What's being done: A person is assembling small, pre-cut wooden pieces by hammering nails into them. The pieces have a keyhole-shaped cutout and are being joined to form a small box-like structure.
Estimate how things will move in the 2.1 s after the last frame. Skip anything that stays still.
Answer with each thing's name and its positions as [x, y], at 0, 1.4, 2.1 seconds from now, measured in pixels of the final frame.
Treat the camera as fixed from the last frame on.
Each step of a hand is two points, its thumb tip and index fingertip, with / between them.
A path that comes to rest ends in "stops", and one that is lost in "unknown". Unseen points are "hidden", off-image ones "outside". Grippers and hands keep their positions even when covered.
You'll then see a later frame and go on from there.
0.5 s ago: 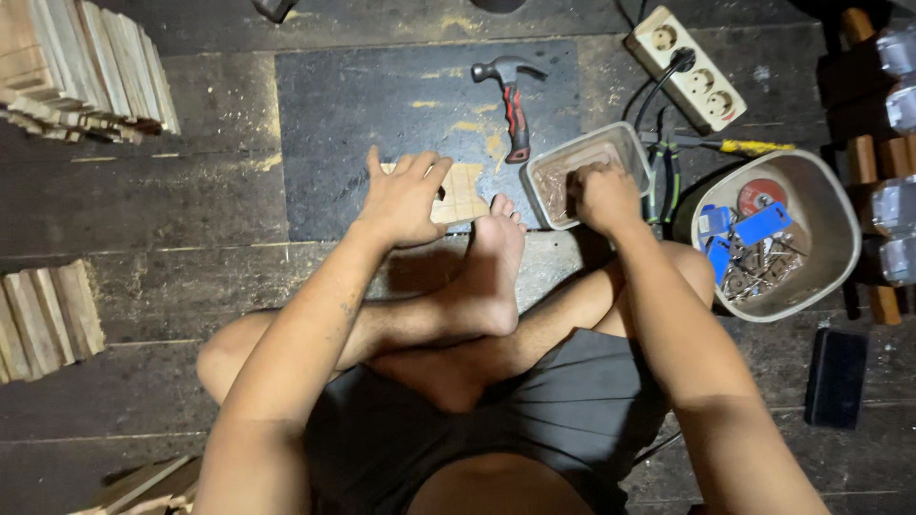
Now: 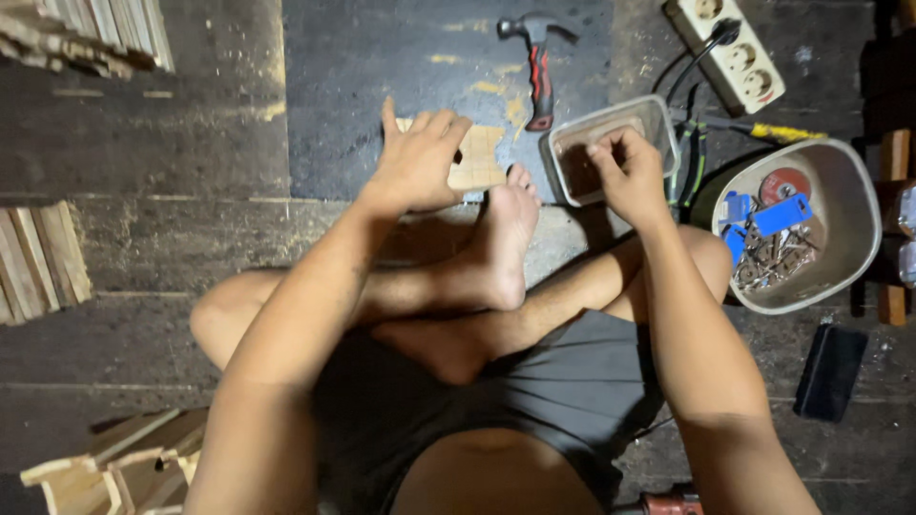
small metal nail: [595, 143] [484, 179] [480, 182]
right hand: [593, 150]/[598, 152] [490, 182]/[499, 187] [488, 186]/[499, 194]

